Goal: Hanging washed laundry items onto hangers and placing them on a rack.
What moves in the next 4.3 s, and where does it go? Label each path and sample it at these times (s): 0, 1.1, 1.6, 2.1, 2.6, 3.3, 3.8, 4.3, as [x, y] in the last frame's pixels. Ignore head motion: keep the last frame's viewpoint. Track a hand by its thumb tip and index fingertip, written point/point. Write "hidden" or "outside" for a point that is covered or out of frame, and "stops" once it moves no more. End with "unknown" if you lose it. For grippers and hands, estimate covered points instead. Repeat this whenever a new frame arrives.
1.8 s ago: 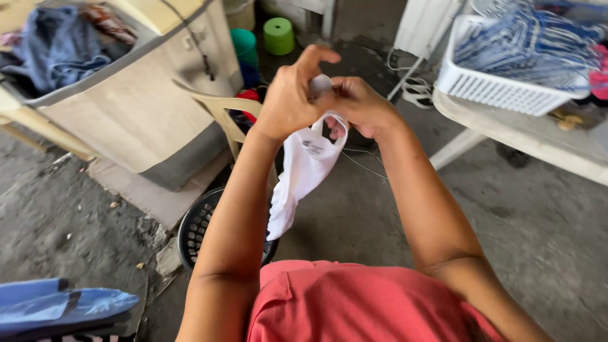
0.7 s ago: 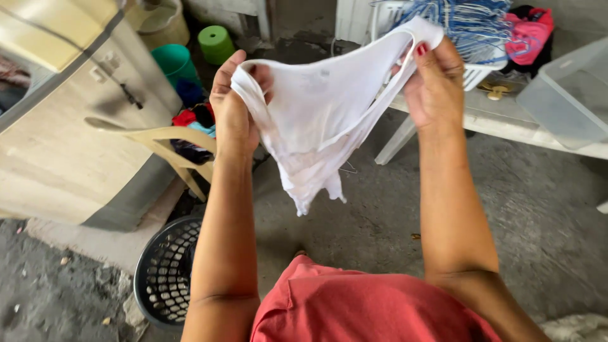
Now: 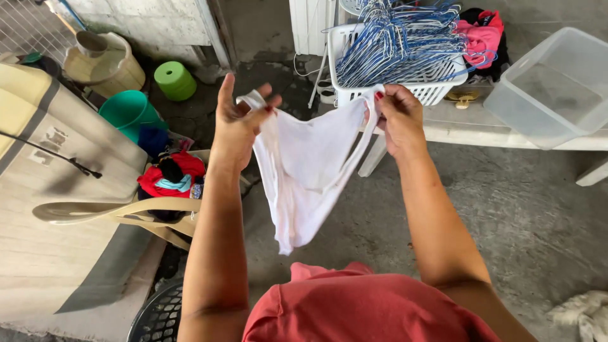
white tank top: [306, 166] [357, 94] [369, 95] [374, 91] [345, 103] [308, 146] [233, 155] [223, 179]
blue wire hanger: hidden [419, 63] [420, 64] [434, 29] [416, 14] [326, 58] [279, 79] [195, 96]
left hand: [265, 109]/[228, 73] [339, 35]/[322, 10] [353, 36]/[338, 12] [358, 31]/[349, 8] [321, 42]/[312, 24] [286, 113]/[276, 95] [262, 196]/[245, 186] [230, 211]/[219, 199]
right hand: [379, 97]/[378, 94] [387, 64]/[394, 58] [390, 60]/[398, 54] [431, 26]/[429, 28] [411, 14]/[409, 19] [335, 35]/[331, 43] [291, 45]/[287, 53] [181, 36]/[177, 49]

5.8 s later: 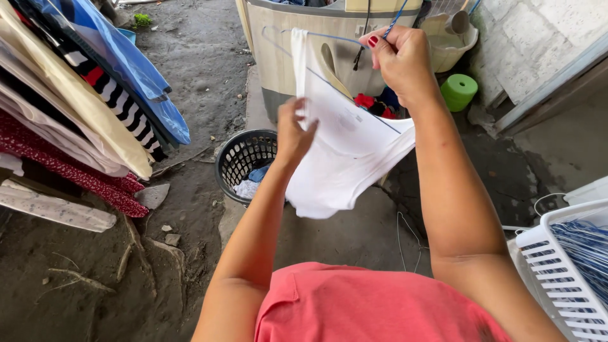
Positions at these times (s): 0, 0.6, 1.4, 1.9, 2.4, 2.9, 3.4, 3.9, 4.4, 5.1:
white tank top: [337, 152] [297, 176] [164, 192] outside outside outside outside outside outside outside
blue wire hanger: [356, 66] [299, 88] [75, 127] outside outside outside outside outside outside outside
left hand: [320, 122]/[309, 101] [265, 78]/[256, 79] [6, 113]/outside outside outside outside outside outside outside outside
right hand: [373, 37]/[362, 40] [317, 64]/[308, 65] [222, 109]/[218, 107] [32, 134]/[22, 141] outside outside outside outside outside [17, 116]/[11, 108]

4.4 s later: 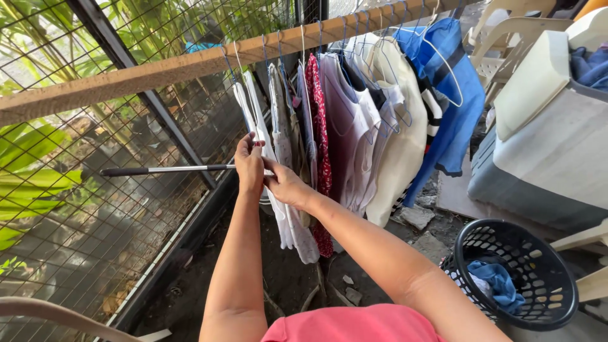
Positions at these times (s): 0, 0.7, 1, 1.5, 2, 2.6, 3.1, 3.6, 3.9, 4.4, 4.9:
white tank top: [275, 201] [263, 173] [263, 173] hidden hidden hidden hidden hidden hidden hidden hidden
light blue shirt: [496, 283] [496, 283] [496, 283] [496, 283] [496, 283] [496, 283] [481, 308] [472, 307] [498, 306] [593, 302] outside
left hand: [257, 147]/[255, 134] [388, 187]/[399, 166] [494, 237]/[508, 222] [605, 295]/outside outside [563, 284]/[573, 278] [512, 285]/[520, 281] [492, 289]/[499, 286] [497, 298]/[497, 276] outside outside
right hand: [263, 177]/[256, 157] [377, 217]/[372, 206] [478, 255]/[473, 257] outside/[597, 309] outside [561, 316]/[550, 309] [464, 317]/[470, 307] [455, 325]/[458, 325] [510, 302]/[517, 306] outside outside

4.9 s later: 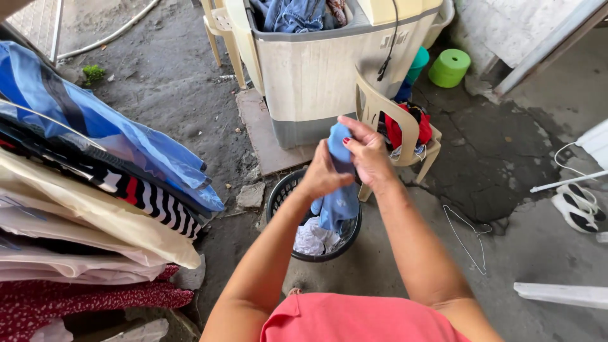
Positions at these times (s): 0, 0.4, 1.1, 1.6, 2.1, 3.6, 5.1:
light blue shirt: [339, 185] [323, 187] [357, 184] [418, 213] [519, 266] outside outside
left hand: [348, 171]/[340, 144] [347, 131]/[348, 123] [306, 142]/[305, 138] [363, 154]/[365, 142] [539, 206]/[530, 182] outside outside
right hand: [344, 140]/[340, 120] [355, 146]/[360, 129] [451, 164]/[454, 158] [550, 230]/[552, 220] [598, 299]/[591, 308] outside outside

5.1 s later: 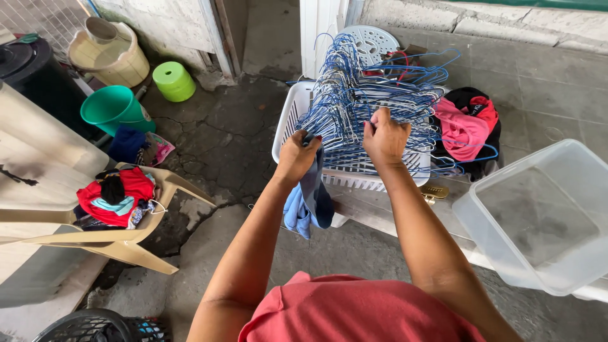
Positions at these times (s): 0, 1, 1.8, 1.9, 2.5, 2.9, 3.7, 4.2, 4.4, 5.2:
light blue shirt: [308, 199] [302, 193] [293, 196] [284, 196] [241, 215] [237, 223] [102, 277] [109, 303] [100, 321] outside
blue wire hanger: [404, 133] [402, 136] [355, 143] [348, 143] [320, 155] [288, 206] [198, 197] [107, 259] [102, 245] outside
left hand: [319, 138]/[311, 138] [309, 136]/[304, 139] [304, 151]/[294, 138] [276, 143]/[273, 135] [213, 152]/[207, 149] [233, 166]/[227, 164] [149, 206]/[109, 219] [42, 283]/outside [2, 324]/outside outside
right hand: [366, 123]/[374, 118] [367, 107]/[361, 86] [336, 85]/[318, 108] [338, 86]/[320, 110] [329, 98]/[307, 123] [290, 134]/[268, 154] [255, 178]/[252, 183] [203, 272]/[196, 263] [202, 245]/[192, 232] [50, 312]/[18, 309]

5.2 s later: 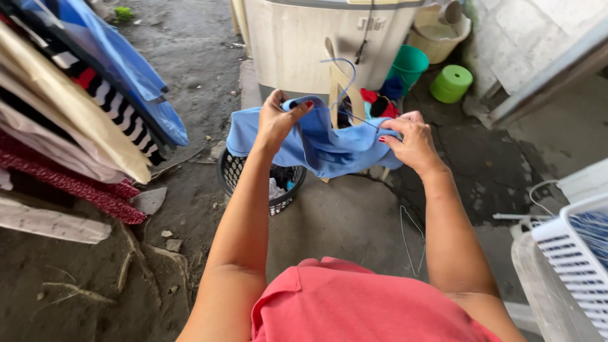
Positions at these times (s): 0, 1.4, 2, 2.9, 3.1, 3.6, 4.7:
light blue shirt: [313, 143] [218, 93] [216, 67] outside outside outside outside
blue wire hanger: [337, 109] [197, 61] [208, 31] outside outside outside hidden
left hand: [308, 103]/[289, 107] [176, 68]/[174, 63] [189, 31]/[183, 18] [180, 25]/outside [168, 30]/outside [159, 23]/outside [208, 62]/[185, 43]
right hand: [383, 139]/[383, 122] [253, 91]/[248, 93] [264, 50]/[262, 44] outside outside outside [215, 59]/[218, 59]

